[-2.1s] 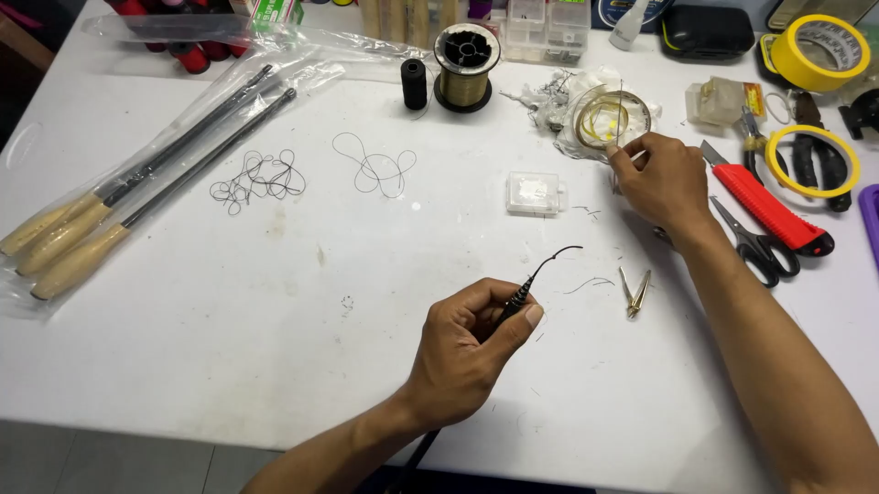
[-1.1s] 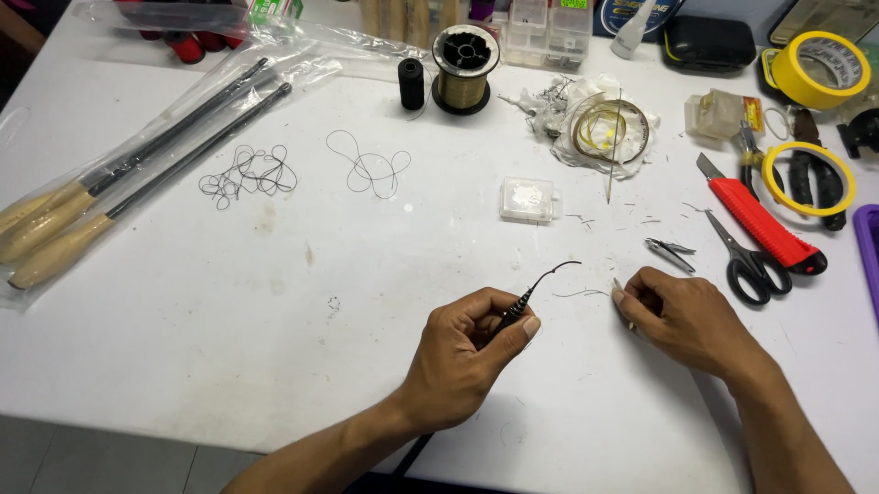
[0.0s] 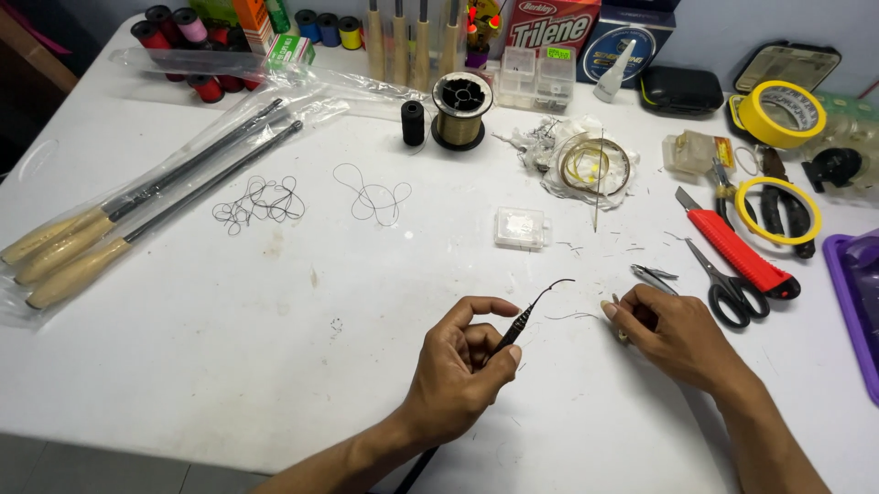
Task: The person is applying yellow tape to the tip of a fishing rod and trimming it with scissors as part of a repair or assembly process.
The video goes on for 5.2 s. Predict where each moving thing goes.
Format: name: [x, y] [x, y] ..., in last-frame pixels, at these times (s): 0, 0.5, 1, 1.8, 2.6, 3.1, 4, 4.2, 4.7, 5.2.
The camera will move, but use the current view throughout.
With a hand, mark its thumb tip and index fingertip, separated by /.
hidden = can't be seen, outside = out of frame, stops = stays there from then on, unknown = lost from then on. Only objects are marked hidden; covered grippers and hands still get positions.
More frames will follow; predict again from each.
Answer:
black telescopic fishing rod with wooden handle: [456, 416] [455, 409] [450, 360] [458, 359] [455, 360] [455, 358] [460, 350] stops
gold nail clipper: [621, 321] [639, 304] [660, 268] [611, 241] [597, 241] [598, 243] [630, 235] [642, 233] [655, 234] [649, 237]
left hand: [515, 351]/[517, 317] [534, 339]/[531, 344] [548, 292]/[537, 299] [574, 305]/[566, 309] [575, 305]/[564, 309] [576, 305]/[567, 311] [589, 289]/[579, 300] [592, 291]/[582, 304] [584, 278]/[573, 292] [581, 275]/[571, 289]
right hand: [609, 311]/[625, 329] [628, 291]/[636, 310] [642, 300]/[674, 252] [613, 329]/[648, 299] [607, 329]/[642, 299] [607, 330]/[638, 300] [646, 312]/[677, 280] [667, 301]/[652, 296] [644, 300]/[659, 287] [602, 319]/[646, 272]

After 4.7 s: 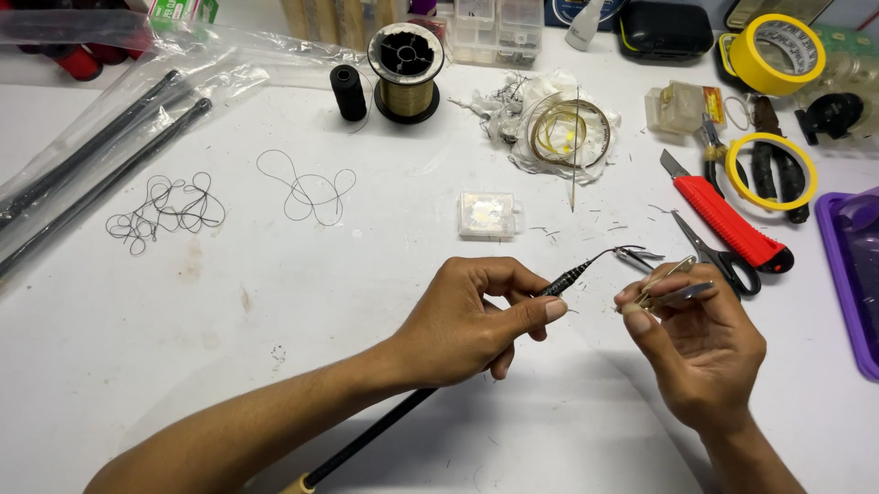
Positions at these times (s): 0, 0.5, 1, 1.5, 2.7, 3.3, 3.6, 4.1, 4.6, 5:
black telescopic fishing rod with wooden handle: [418, 397] [415, 397] [449, 431] [459, 466] outside stops
gold nail clipper: [662, 288] [652, 287] [643, 291] [653, 301] [617, 471] outside outside outside outside outside
left hand: [563, 302]/[550, 316] [560, 299]/[548, 313] [574, 342]/[556, 337] [581, 374]/[556, 356] [543, 425]/[546, 414] [540, 448]/[547, 432] [541, 452]/[544, 437] [540, 454]/[541, 439] [541, 457]/[539, 447] [543, 455]/[548, 441]
right hand: [633, 311]/[650, 295] [585, 331]/[634, 276] [625, 306]/[624, 298] [608, 310]/[631, 290] [646, 444]/[642, 381] [582, 479]/[658, 475] [572, 480]/[653, 483] [571, 468]/outside [573, 461]/outside [574, 456]/outside

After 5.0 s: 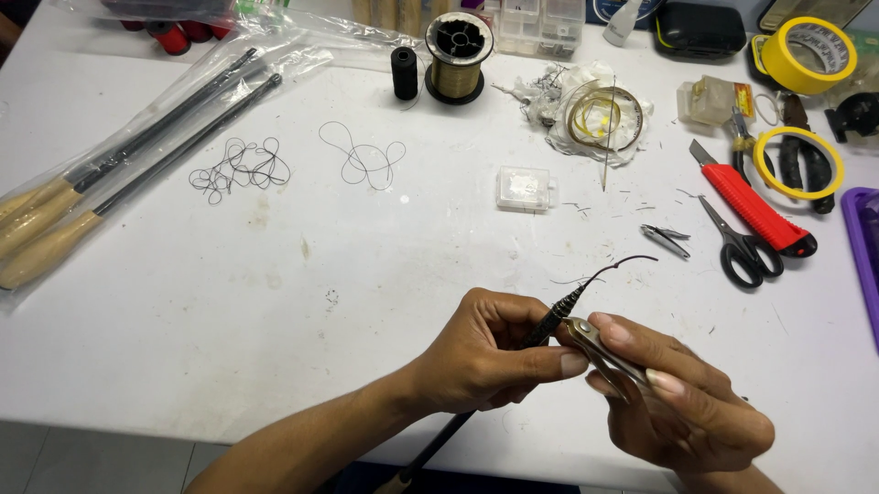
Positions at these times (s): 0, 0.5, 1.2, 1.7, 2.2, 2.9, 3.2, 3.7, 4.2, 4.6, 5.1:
black telescopic fishing rod with wooden handle: [467, 412] [465, 408] [425, 364] [447, 375] [459, 394] [444, 402] [447, 397] stops
gold nail clipper: [602, 351] [645, 284] hidden hidden [653, 287] stops
left hand: [577, 361]/[580, 352] [575, 349]/[572, 351] [505, 244]/[494, 223] [515, 264]/[514, 272] [549, 311]/[541, 313] [557, 332]/[556, 332] [554, 327]/[554, 327] [552, 331]/[575, 291] stops
right hand: [602, 371]/[674, 391] [640, 303]/[697, 271] [618, 272]/[635, 269] [618, 268]/[633, 264] [599, 275]/[582, 271] [583, 295]/[578, 318] [590, 285]/[574, 310] [591, 284]/[586, 303] [602, 273]/[585, 283] [596, 281]/[589, 298] [591, 288]/[588, 303]

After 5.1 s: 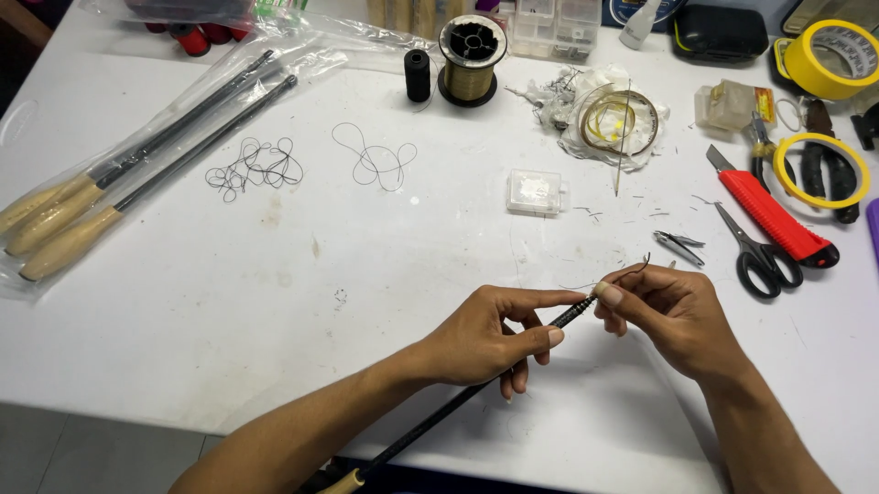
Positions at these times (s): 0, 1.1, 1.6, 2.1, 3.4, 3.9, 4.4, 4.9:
black telescopic fishing rod with wooden handle: [457, 401] [438, 379] [372, 315] [355, 310] [419, 343] [422, 347] [431, 330] [439, 311]
thin yellow tape roll: [821, 170] [821, 170] [821, 170] [821, 170] [819, 162] [778, 159] [690, 207] [684, 214]
left hand: [559, 336]/[588, 296] [542, 297]/[541, 290] [387, 178]/[405, 169] [351, 146]/[361, 140] [487, 232]/[488, 237] [495, 238]/[499, 249] [492, 236]/[496, 250] [488, 232]/[493, 245]
right hand: [604, 295]/[600, 309] [665, 248]/[634, 265] [681, 236]/[651, 256] [722, 215]/[692, 236] [767, 169]/[785, 176] [765, 167]/[770, 178] [679, 238]/[685, 241] [683, 256]/[660, 257]

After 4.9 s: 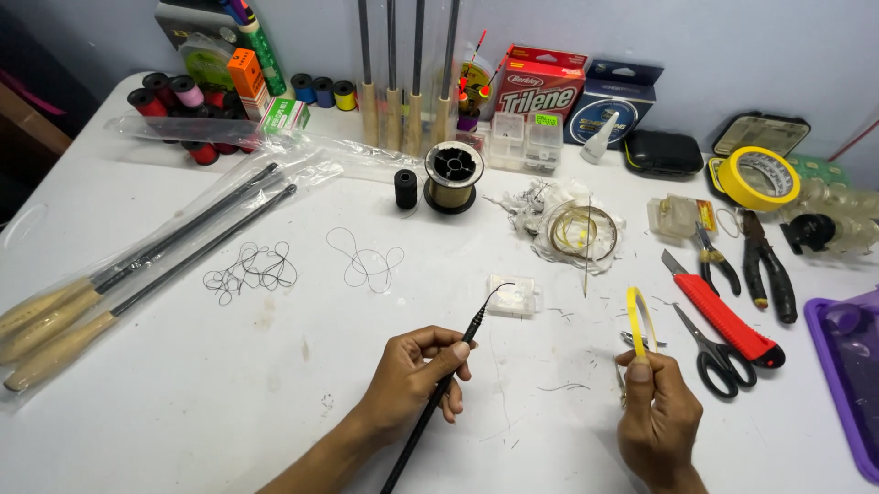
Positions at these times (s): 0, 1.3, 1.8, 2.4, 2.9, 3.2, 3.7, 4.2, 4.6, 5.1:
black telescopic fishing rod with wooden handle: [422, 424] [425, 393] [427, 392] [425, 402] [422, 413] [419, 418] [415, 432] [419, 445] [461, 467] [460, 458]
thin yellow tape roll: [641, 327] [635, 308] [664, 304] [651, 312] [647, 320] [644, 324] [640, 328] [601, 341] [610, 362] [605, 369]
left hand: [467, 347]/[472, 355] [457, 330]/[466, 340] [461, 331]/[470, 340] [466, 341]/[469, 352] [465, 341]/[472, 348] [466, 340]/[472, 348] [469, 344]/[473, 352] [475, 351]/[484, 362] [531, 366]/[538, 377] [504, 356]/[516, 370]
right hand: [643, 366]/[624, 363] [635, 346]/[615, 341] [648, 344]/[640, 338] [630, 346]/[630, 336] [625, 352]/[623, 344] [624, 355]/[620, 343] [626, 358]/[617, 345] [638, 367]/[615, 361] [659, 383]/[634, 385] [626, 382]/[613, 382]

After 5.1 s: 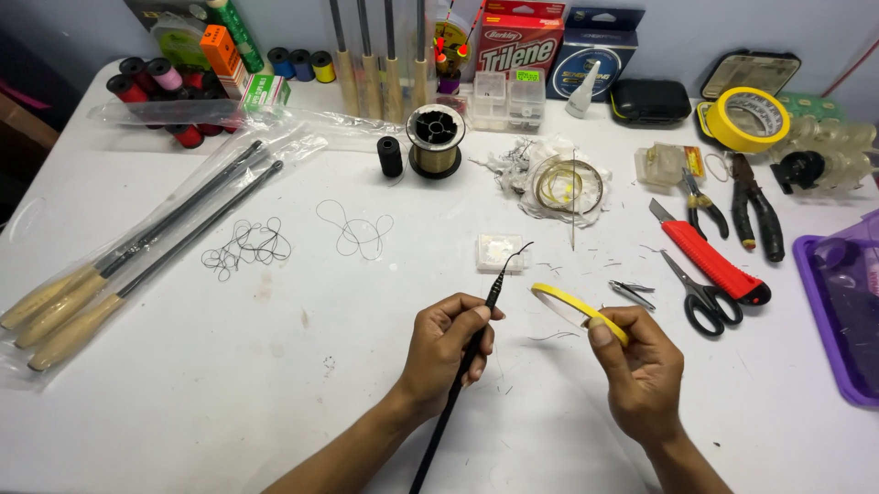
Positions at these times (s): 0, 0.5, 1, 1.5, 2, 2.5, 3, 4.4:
black telescopic fishing rod with wooden handle: [448, 406] [439, 401] [437, 404] [438, 408] [461, 422] [463, 429] [464, 430] [463, 436]
thin yellow tape roll: [580, 314] [578, 319] [545, 333] [579, 317] [585, 321] [569, 361] [568, 358] [571, 350]
left hand: [486, 310]/[498, 322] [503, 312]/[502, 305] [502, 313]/[493, 323] [503, 318]/[503, 317] [494, 324]/[519, 353] [500, 336]/[526, 364] [506, 338]/[528, 368] [512, 342]/[519, 382]
right hand: [604, 327]/[593, 328] [634, 303]/[612, 323] [596, 313]/[579, 337] [635, 302]/[614, 321] [633, 346]/[614, 342] [588, 389]/[578, 369] [581, 386]/[575, 367] [574, 371]/[569, 361]

